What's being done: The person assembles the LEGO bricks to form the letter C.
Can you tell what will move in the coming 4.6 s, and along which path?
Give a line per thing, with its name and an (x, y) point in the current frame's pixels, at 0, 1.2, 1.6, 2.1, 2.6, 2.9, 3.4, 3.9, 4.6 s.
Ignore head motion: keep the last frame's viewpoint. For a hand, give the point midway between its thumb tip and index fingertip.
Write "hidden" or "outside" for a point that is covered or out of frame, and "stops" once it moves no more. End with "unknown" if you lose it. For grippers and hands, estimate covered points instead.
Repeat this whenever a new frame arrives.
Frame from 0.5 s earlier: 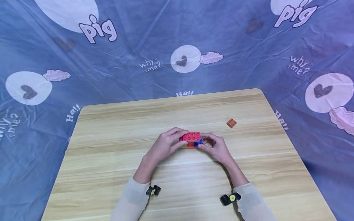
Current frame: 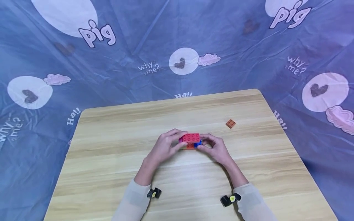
small orange square LEGO brick: (231, 124) (229, 124) (214, 131) (204, 141) stops
right hand: (202, 143) (234, 124) (218, 133) (206, 143) stops

